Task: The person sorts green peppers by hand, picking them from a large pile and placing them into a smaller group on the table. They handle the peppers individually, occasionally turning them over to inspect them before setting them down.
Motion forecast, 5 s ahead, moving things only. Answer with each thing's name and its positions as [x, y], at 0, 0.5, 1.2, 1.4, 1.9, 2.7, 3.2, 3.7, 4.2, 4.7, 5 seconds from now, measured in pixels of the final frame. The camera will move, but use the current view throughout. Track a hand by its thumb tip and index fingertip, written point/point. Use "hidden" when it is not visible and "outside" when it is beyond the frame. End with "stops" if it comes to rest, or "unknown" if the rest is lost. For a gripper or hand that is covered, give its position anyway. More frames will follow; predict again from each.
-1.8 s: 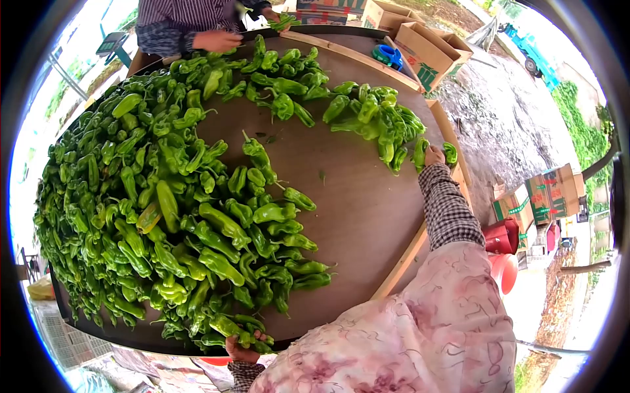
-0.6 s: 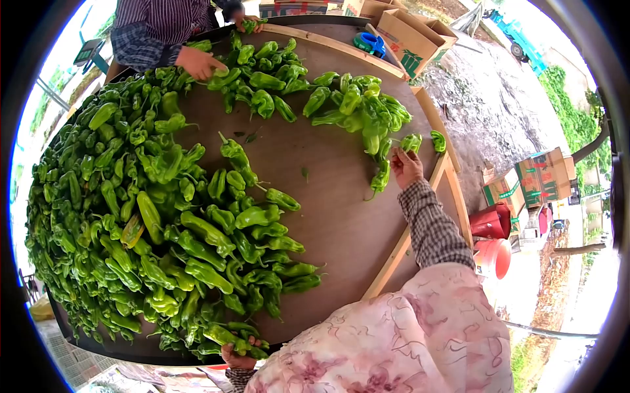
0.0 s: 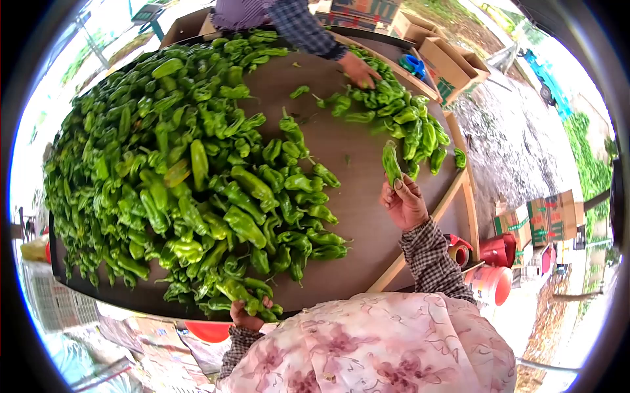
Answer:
bunch of green peppers: [248, 298] [234, 285] [205, 358] [200, 339] hidden hidden hidden hidden hidden hidden hidden
green pepper: [392, 165] [272, 246] [259, 312] [259, 312] [259, 312] [276, 288] [282, 271] [257, 298] stops
handful of green peppers: hidden hidden hidden hidden hidden hidden hidden [319, 245] [340, 250] [341, 252] [347, 245]
left hand: [240, 302]/[251, 288] [236, 295]/[247, 278] [198, 356]/[201, 348] [195, 339]/[199, 337] [214, 323]/[207, 317] [201, 291]/[202, 285] [234, 283]/[251, 276] [250, 297]/[256, 289] stops
right hand: [400, 183]/[388, 176] [271, 283]/[261, 262] [255, 325]/[241, 315] [273, 313]/[263, 302] [279, 311]/[273, 301] [286, 298]/[276, 289] [281, 292]/[280, 267] [324, 265]/[327, 232] [340, 264]/[339, 241] [347, 252]/[324, 241] [344, 247]/[334, 231]

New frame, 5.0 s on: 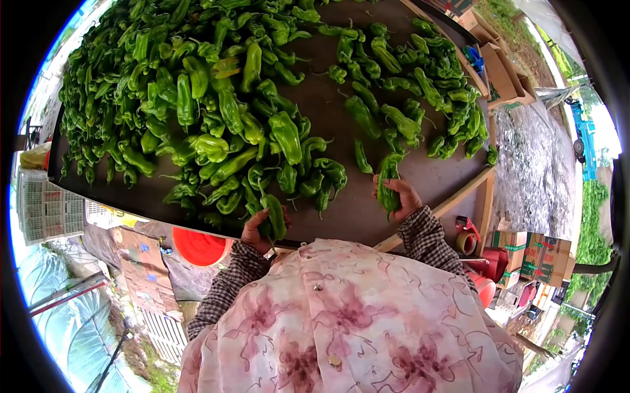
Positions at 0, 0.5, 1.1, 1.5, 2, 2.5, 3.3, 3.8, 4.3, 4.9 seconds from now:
green pepper: [274, 216] [274, 215] [275, 216] [275, 216] [276, 203] hidden hidden hidden hidden hidden
handful of green peppers: [389, 183] [356, 165] [394, 155] [400, 147] [364, 166] [310, 182] [358, 194] [392, 178] [406, 184] [414, 180]
left hand: [264, 209]/[279, 204] [265, 211]/[278, 204] [266, 212]/[279, 204] [265, 211]/[279, 202] [264, 209]/[280, 188] [266, 177]/[303, 167] [303, 212]/[299, 190] [333, 210]/[325, 179] [338, 191]/[334, 166] [357, 161]/[346, 155]
right hand: [387, 182]/[378, 166] [350, 176]/[361, 152] [404, 148]/[385, 133] [417, 142]/[393, 125] [370, 169]/[352, 151] [300, 215]/[315, 162] [354, 210]/[349, 185] [392, 189]/[386, 173] [403, 191]/[397, 176] [416, 187]/[401, 174]

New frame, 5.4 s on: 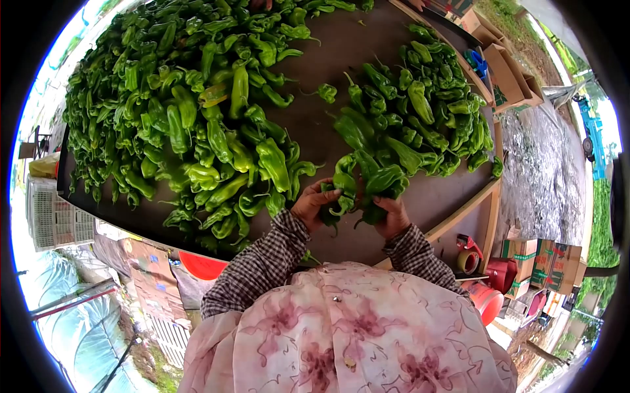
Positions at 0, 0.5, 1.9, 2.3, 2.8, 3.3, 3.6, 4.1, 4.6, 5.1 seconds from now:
handful of green peppers: [381, 187] [360, 162] [363, 100] [375, 82] hidden hidden hidden hidden hidden hidden
curled green pepper: [344, 183] [331, 153] hidden hidden hidden hidden hidden hidden hidden hidden
bunch of long green peppers: hidden hidden hidden hidden [352, 90] [327, 107] [324, 124] [333, 97] [349, 75] [369, 57]
left hand: [337, 189]/[342, 181] [326, 185]/[325, 160] [333, 93]/[336, 85] [340, 78]/[343, 73] [379, 122]/[346, 97] [343, 116]/[326, 90] [319, 110]/[327, 100] [326, 80]/[334, 77] [344, 56]/[352, 59] [373, 39]/[371, 41]
right hand: [379, 197]/[369, 177] [356, 192]/[355, 161] [379, 107]/[354, 96] [375, 87]/[359, 75] [345, 105]/[352, 92] [321, 134]/[334, 103] [351, 107]/[349, 89] [408, 59]/[410, 58] [391, 73]/[395, 69] [407, 59]/[405, 59]

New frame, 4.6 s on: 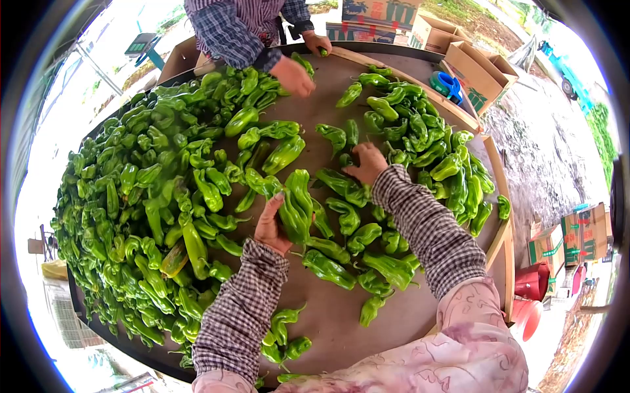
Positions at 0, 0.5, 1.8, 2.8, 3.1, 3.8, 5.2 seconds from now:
bunch of long green peppers: [296, 206] [319, 158] [311, 136] [322, 136] [328, 142] hidden hidden
left hand: [277, 194]/[292, 187] [312, 138]/[313, 138] [316, 125]/[295, 120] [324, 129]/[287, 129] [322, 142]/[288, 140] [310, 347]/[307, 334] [257, 377]/[247, 374]
right hand: [351, 164]/[356, 153] [364, 143]/[363, 140] [333, 139]/[338, 119] [338, 147]/[339, 113] [353, 169]/[358, 141] [403, 161]/[401, 146] [340, 213]/[350, 206]

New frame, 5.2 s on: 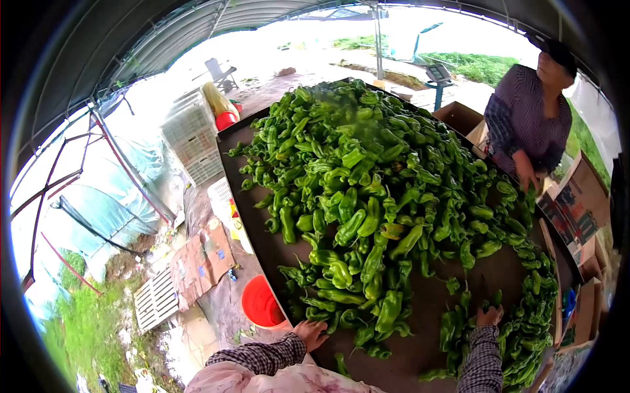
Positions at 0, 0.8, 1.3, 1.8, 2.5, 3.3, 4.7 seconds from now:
small green pepper: [452, 285] [452, 285] [452, 285] [443, 305] [471, 342] [497, 312] hidden
left hand: [326, 337]/[323, 328] [323, 336]/[321, 329] [325, 337]/[321, 330] [325, 336]/[322, 330] [326, 338]/[322, 330] [331, 339]/[331, 329] [347, 366]/[363, 366]
right hand: [480, 310]/[485, 312] [525, 361]/[520, 364] [455, 304]/[472, 287] [450, 312]/[456, 299] [464, 347]/[481, 335] [486, 317]/[500, 306] outside/[417, 379]

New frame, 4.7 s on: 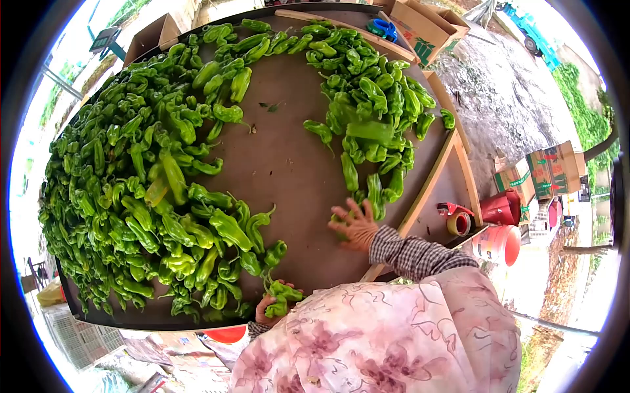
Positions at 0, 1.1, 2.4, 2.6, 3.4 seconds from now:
small bunch of green peppers: [281, 298] [267, 300] [228, 308] [229, 301] [231, 307]
large green pepper: [229, 229] [229, 229] [229, 229] [229, 229] [238, 244]
left hand: [273, 299]/[282, 281] [256, 299]/[265, 280] [210, 312]/[214, 289] [218, 310]/[218, 289] [225, 306]/[227, 301]
right hand: [342, 245]/[332, 223] [369, 206]/[359, 191] [240, 298]/[239, 287] [240, 295]/[236, 284] [246, 253]/[242, 248]

